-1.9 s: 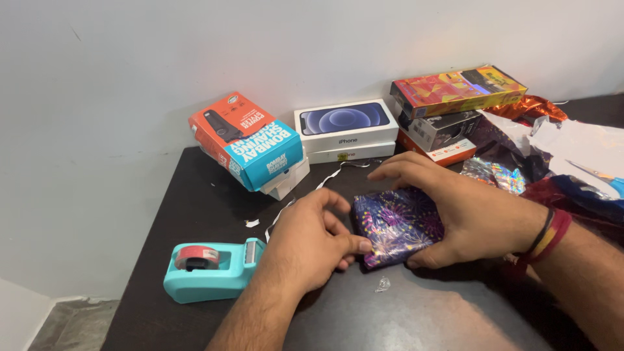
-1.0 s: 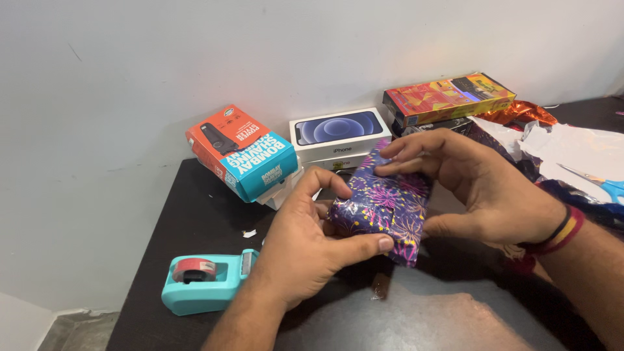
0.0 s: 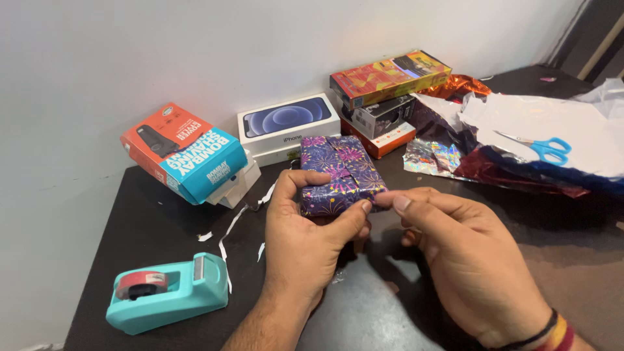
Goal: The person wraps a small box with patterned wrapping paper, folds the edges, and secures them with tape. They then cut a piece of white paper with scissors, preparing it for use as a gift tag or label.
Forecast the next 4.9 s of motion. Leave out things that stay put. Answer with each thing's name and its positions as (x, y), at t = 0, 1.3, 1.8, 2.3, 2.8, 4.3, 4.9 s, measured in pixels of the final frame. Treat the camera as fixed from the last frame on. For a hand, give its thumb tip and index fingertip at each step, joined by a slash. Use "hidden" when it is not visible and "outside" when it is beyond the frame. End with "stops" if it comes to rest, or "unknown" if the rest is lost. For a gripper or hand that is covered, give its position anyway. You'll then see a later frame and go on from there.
box wrapped in purple firework paper: (338, 174) (339, 170) (337, 172) (340, 169) (338, 173) (367, 205) (360, 166)
left hand: (364, 207)/(328, 178) (357, 212)/(336, 188) (360, 209)/(322, 186) (365, 215)/(324, 184) (371, 218)/(326, 186) (303, 189)/(304, 184) (334, 214)/(301, 132)
right hand: (407, 203)/(384, 204) (382, 206)/(397, 174) (397, 200)/(380, 188) (390, 207)/(388, 192) (381, 214)/(387, 202) (411, 236)/(381, 171) (405, 202)/(389, 128)

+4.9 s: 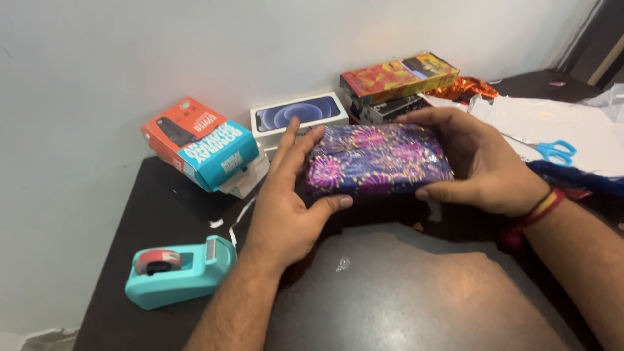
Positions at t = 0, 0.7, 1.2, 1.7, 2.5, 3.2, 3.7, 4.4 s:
box wrapped in purple firework paper: (378, 159) (365, 158) (352, 154) (361, 154) (361, 135) (382, 145) (373, 146) (378, 150)
left hand: (353, 203)/(325, 125) (329, 191)/(326, 142) (314, 160)/(289, 117) (326, 172)/(324, 138) (302, 169)/(292, 132) (310, 172)/(316, 132) (334, 167)/(329, 132) (295, 179)/(312, 135)
right hand: (420, 194)/(407, 123) (405, 193)/(399, 137) (395, 162)/(391, 136) (376, 186)/(379, 125) (398, 162)/(416, 94) (408, 156)/(410, 126) (392, 163)/(402, 111) (402, 164)/(414, 106)

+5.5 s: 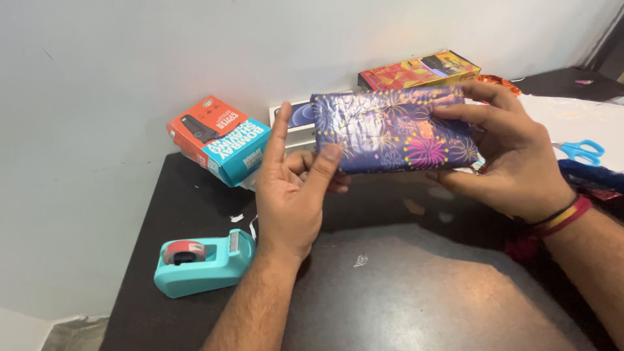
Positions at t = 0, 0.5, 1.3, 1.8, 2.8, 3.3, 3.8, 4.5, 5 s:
box wrapped in purple firework paper: (394, 131) (398, 134) (386, 129) (385, 132) (218, 145) (129, 187) (180, 202) (188, 176) (165, 159)
stack of orange-teal shaver box and white boxes: (220, 142) (220, 142) (220, 142) (220, 142) (220, 142) (210, 148) (218, 151) (327, 157) (351, 149)
left hand: (331, 151)/(294, 106) (336, 162)/(324, 126) (342, 166)/(314, 119) (349, 176)/(326, 138) (175, 146)/(171, 131) (64, 206)/(69, 200) (132, 182)/(139, 180) (255, 200)/(211, 163) (303, 195)/(293, 149)
right hand: (434, 176)/(435, 114) (437, 152)/(434, 110) (460, 129)/(438, 107) (431, 166)/(431, 126) (346, 113)/(334, 119) (231, 199)/(221, 137) (254, 196)/(241, 144) (364, 199)/(359, 135) (385, 191)/(391, 130)

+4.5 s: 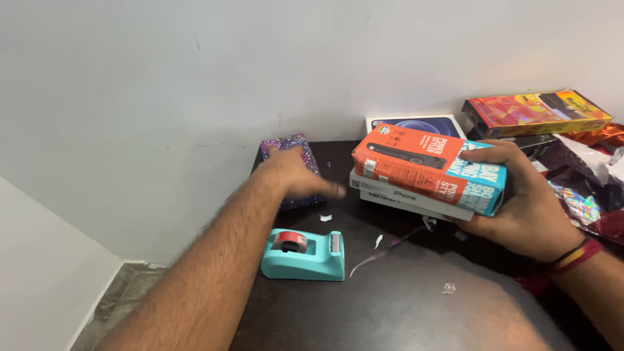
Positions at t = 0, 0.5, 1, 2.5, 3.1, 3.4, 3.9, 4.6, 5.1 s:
stack of orange-teal shaver box and white boxes: (427, 173) (456, 170) (410, 99) (432, 100) stops
long thin white paper strip: (385, 251) (385, 251) (385, 251) (339, 222) hidden hidden hidden hidden hidden
left hand: (336, 197)/(295, 152) (399, 206)/(388, 157) (391, 127)/(365, 102) (341, 166)/(337, 151) (300, 141)/(304, 143) (564, 182)/(537, 186) (623, 198)/(594, 190) outside/(615, 201) outside/(623, 192)
right hand: (454, 220)/(465, 158) (479, 217)/(498, 157) (453, 136)/(450, 63) outside/(619, 196) (563, 188)/(569, 170) outside outside outside outside

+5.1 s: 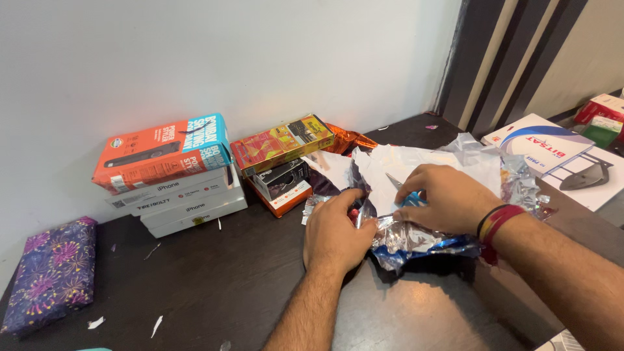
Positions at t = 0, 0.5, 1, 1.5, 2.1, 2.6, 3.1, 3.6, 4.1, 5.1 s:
blue-handled scissors: (409, 196) (326, 203) (176, 229) (144, 259) (93, 308) (133, 298) stops
white-backed purple wrapping paper sheet: (424, 171) (424, 171) (424, 171) (424, 171) (424, 171) (424, 171) (424, 171) (424, 171) (396, 171) (410, 121)
left hand: (373, 223)/(359, 194) (342, 191)/(336, 187) (178, 235)/(183, 244) (147, 261)/(147, 261) (72, 300)/(73, 301) outside outside (144, 302)/(92, 265) (370, 212)/(359, 209) (374, 227)/(365, 219)
right hand: (398, 219)/(405, 204) (371, 163)/(369, 157) (240, 267)/(246, 232) (248, 274)/(250, 241) outside/(111, 327) outside/(76, 337) (129, 337)/(129, 316) (208, 244)/(209, 230) (365, 204)/(377, 186) (419, 112)/(414, 103)

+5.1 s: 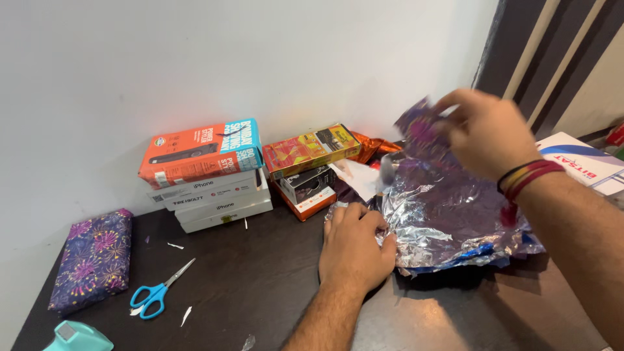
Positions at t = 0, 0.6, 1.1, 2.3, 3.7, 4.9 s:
white-backed purple wrapping paper sheet: (434, 137) (421, 186) (432, 145) (286, 198) (279, 279) (288, 277)
left hand: (392, 239)/(383, 230) (382, 178)/(389, 193) (445, 229)/(399, 191) (285, 220)/(303, 217) (232, 302)/(236, 281) (289, 212)/(286, 192)
right hand: (444, 127)/(440, 117) (429, 228)/(411, 156) (468, 127)/(457, 131) (345, 236)/(310, 212) (356, 254)/(343, 244) (329, 194)/(306, 144)

